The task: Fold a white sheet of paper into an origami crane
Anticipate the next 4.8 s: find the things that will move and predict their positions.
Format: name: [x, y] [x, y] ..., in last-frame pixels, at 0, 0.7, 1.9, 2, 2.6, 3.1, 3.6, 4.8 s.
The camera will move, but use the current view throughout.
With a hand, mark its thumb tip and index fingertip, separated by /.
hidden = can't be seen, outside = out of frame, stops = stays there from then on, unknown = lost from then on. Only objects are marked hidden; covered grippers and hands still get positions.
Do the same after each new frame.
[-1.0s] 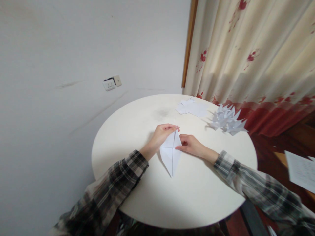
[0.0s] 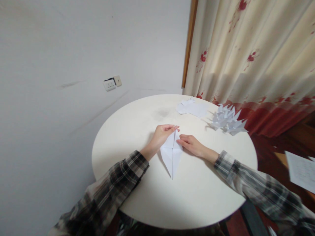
left hand: [178, 127]/[179, 128] [179, 129]/[178, 132] [180, 134]/[178, 135] [180, 134]/[178, 135] [178, 128]/[180, 128] stops
right hand: [177, 142]/[182, 149] [176, 146]/[178, 148] stops

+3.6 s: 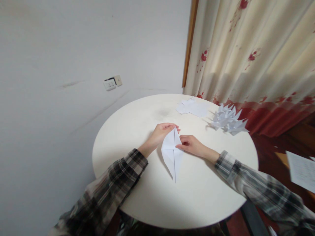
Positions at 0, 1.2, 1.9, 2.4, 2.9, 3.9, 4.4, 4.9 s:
left hand: [177, 126]/[178, 128] [178, 127]/[178, 128] [178, 128]/[179, 129] [178, 128]/[179, 129] [180, 128]/[178, 129] [179, 129]/[178, 131] [180, 130]/[178, 132] [181, 138]/[177, 138]

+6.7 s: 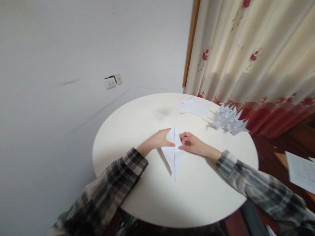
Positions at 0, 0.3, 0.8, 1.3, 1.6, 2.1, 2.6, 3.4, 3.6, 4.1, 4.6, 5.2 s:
partly folded white paper: [174, 149] [174, 149] [174, 149] [175, 143] [175, 143] [175, 145] [175, 147] [179, 140] [180, 140] [179, 137] [179, 133] [178, 135]
left hand: [174, 146]/[176, 136] [174, 147]/[177, 135] [173, 147]/[176, 137] [173, 142]/[175, 128] [175, 140]/[176, 129] [175, 138]/[177, 132] [173, 140]/[177, 138] [176, 141]/[177, 128] [177, 139]/[175, 127] [178, 144]/[174, 126] [174, 142]/[171, 125] [173, 138]/[170, 126]
right hand: [179, 148]/[185, 148] [179, 148]/[184, 147] [180, 148]/[182, 145] [179, 143]/[184, 144] [178, 145]/[180, 143] [179, 145]/[178, 140] [180, 146]/[180, 146] [185, 137]/[185, 138] [185, 137]/[188, 139] [184, 136]/[189, 134] [178, 146]/[173, 142] [180, 140]/[179, 141]

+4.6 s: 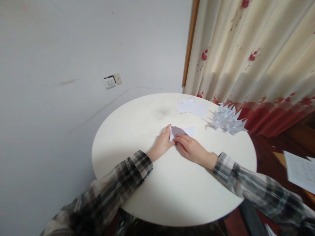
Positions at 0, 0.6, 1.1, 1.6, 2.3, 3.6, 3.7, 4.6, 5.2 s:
partly folded white paper: [179, 133] [178, 135] [181, 137] [180, 139] [181, 139] [184, 137] stops
left hand: [175, 142]/[171, 126] [173, 138]/[171, 126] [176, 142]/[178, 128] [175, 141]/[176, 128] [178, 143]/[181, 130] [182, 154]/[184, 139] [182, 155]/[184, 140] [181, 161]/[184, 144] [182, 165]/[186, 151]
right hand: [179, 146]/[173, 142] [180, 140]/[179, 141] [178, 138]/[181, 146] [180, 141]/[177, 139] [181, 138]/[180, 140] [184, 134]/[184, 138] [184, 134]/[184, 138] [186, 139]/[187, 140] [184, 142]/[187, 144]

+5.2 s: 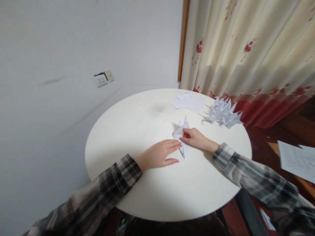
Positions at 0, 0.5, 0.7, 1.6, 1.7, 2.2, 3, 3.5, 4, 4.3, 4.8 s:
left hand: [178, 162]/[183, 147] [179, 166]/[186, 151] [178, 158]/[186, 151] [180, 151]/[180, 153] [180, 151]/[180, 153] [180, 152]/[181, 153] [179, 153]/[181, 154] [178, 154]/[181, 154] [178, 154]/[180, 154] [178, 156]/[180, 155] [178, 157]/[181, 154]

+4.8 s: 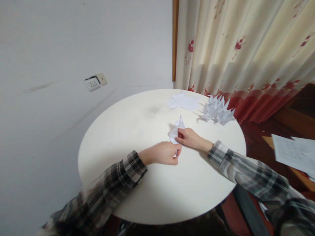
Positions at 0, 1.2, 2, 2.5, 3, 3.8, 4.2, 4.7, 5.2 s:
left hand: [174, 159]/[177, 157] [170, 154]/[179, 149] [172, 171]/[179, 155] [171, 171]/[179, 157] [171, 170]/[181, 160] [170, 168]/[178, 159] stops

